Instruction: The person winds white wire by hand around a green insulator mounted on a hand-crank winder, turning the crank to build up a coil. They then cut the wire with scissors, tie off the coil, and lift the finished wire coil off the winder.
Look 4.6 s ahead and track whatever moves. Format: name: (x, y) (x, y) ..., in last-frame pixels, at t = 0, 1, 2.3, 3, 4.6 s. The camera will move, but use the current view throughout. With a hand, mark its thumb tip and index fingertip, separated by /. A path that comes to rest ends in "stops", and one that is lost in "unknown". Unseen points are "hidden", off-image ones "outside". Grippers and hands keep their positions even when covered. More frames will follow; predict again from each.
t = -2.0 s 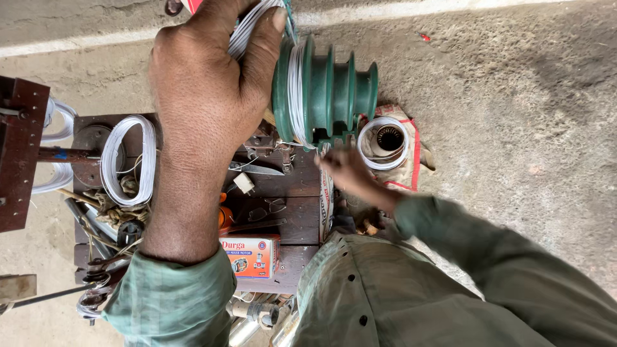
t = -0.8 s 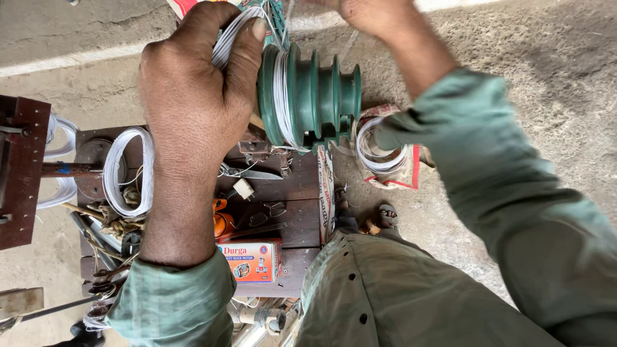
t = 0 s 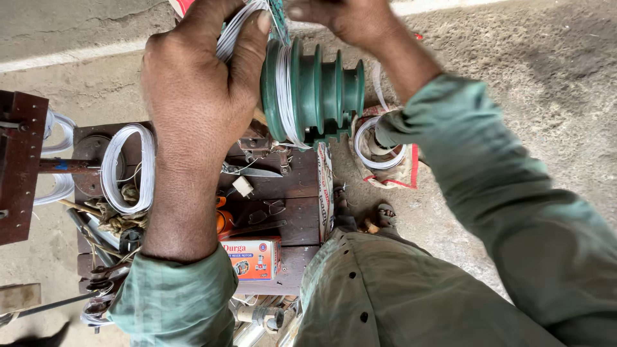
left hand: (259, 19)/outside (255, 27)/(246, 13) (254, 25)/(246, 9) (254, 24)/(247, 5) (257, 32)/(249, 12)
right hand: (304, 31)/(322, 27) (317, 144)/(323, 152) unknown

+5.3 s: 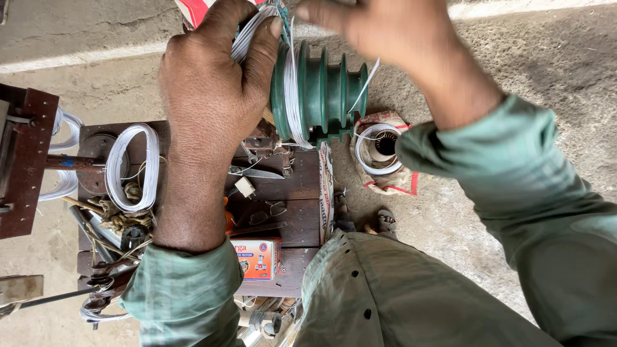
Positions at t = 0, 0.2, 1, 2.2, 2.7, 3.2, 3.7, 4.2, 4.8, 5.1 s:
white winding wire: (291, 101) (292, 102) (280, 108) (281, 98) (286, 95) (284, 99) (287, 98) (284, 97) (281, 100) (274, 100)
tied bundle of white wire coils: (248, 32) (255, 38) (255, 43) (255, 29) (255, 28) (256, 29) (256, 28) (255, 28) stops
left hand: (273, 26)/(260, 3) (295, 39)/(257, 14) (282, 71)/(245, 17) (282, 28)/(260, 5) (277, 28)/(261, 3) (279, 30)/(261, 7) (282, 27)/(256, 9) (278, 25)/(257, 10) (276, 27)/(259, 5) (269, 32)/(259, 10)

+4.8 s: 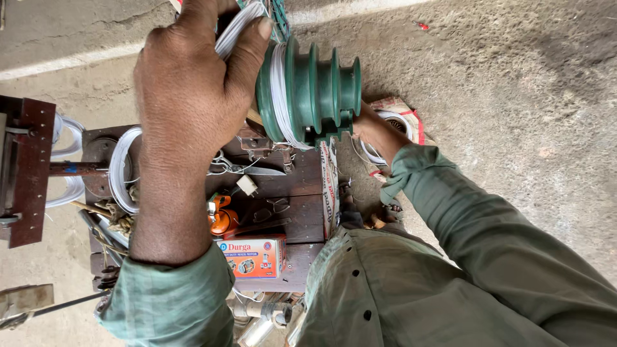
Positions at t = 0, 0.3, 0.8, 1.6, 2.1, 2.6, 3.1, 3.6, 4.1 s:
white winding wire: (279, 94) (271, 96) (273, 94) (279, 98) (278, 96) (278, 94) (279, 107) (278, 99) (281, 96)
left hand: (258, 28)/(238, 4) (251, 33)/(238, 10) (254, 27)/(238, 9) (261, 23)/(232, 17) (258, 28)/(232, 23) (258, 27)/(233, 17) (257, 26)/(229, 15) (261, 27)/(233, 18) (262, 27)/(231, 24)
right hand: (326, 93)/(320, 99) (307, 165)/(318, 167) (297, 29)/(316, 27) (293, 45)/(304, 23) (305, 198)/(313, 191) (318, 84)/(314, 81) (298, 91)/(308, 62) (314, 188)/(317, 186) (331, 72)/(329, 74)

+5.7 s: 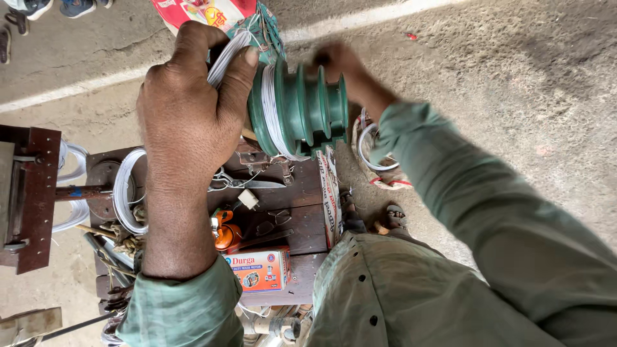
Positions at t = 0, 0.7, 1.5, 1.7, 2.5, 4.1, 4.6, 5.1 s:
white winding wire: (270, 111) (274, 112) (276, 111) (276, 111) (276, 109) (276, 111) (284, 107) hidden
left hand: (251, 52)/(223, 43) (251, 52)/(224, 46) (249, 59)/(224, 57) (253, 50)/(226, 45) (255, 50)/(225, 47) (253, 53)/(232, 36) stops
right hand: (302, 65)/(315, 72) (291, 39)/(314, 40) unknown

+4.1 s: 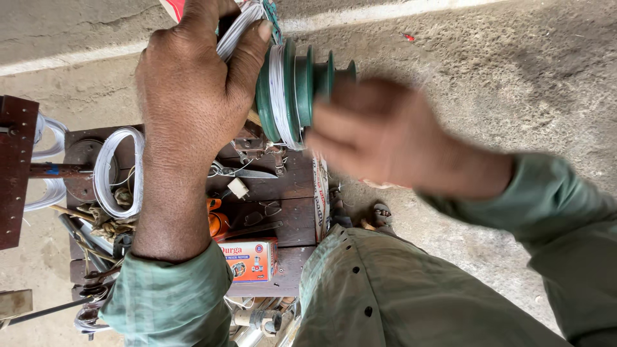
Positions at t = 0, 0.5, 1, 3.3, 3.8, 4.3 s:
white winding wire: (278, 94) (280, 96) hidden (293, 95) (295, 96) (303, 95)
tied bundle of white wire coils: (236, 32) (237, 34) (239, 29) (247, 27) stops
left hand: (262, 28)/(240, 8) (260, 34)/(240, 6) (266, 26)/(238, 5) (272, 29)/(240, 17) (273, 27)/(246, 9) (275, 25)/(246, 7)

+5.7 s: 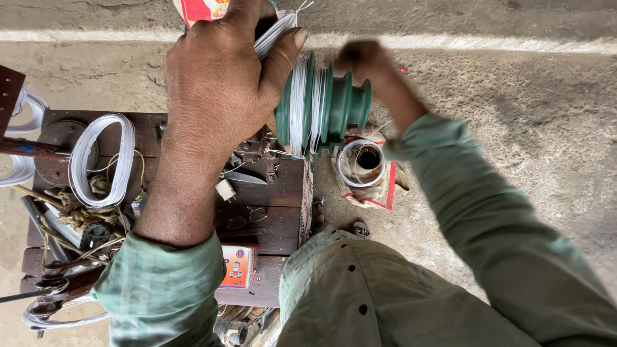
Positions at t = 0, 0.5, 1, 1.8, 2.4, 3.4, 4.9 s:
right hand: (333, 65)/(340, 68) (327, 166)/(341, 163) (316, 170)/(327, 177) (319, 168)/(329, 165) (329, 45)/(349, 44) (330, 83)/(334, 86) (330, 75)/(336, 79)

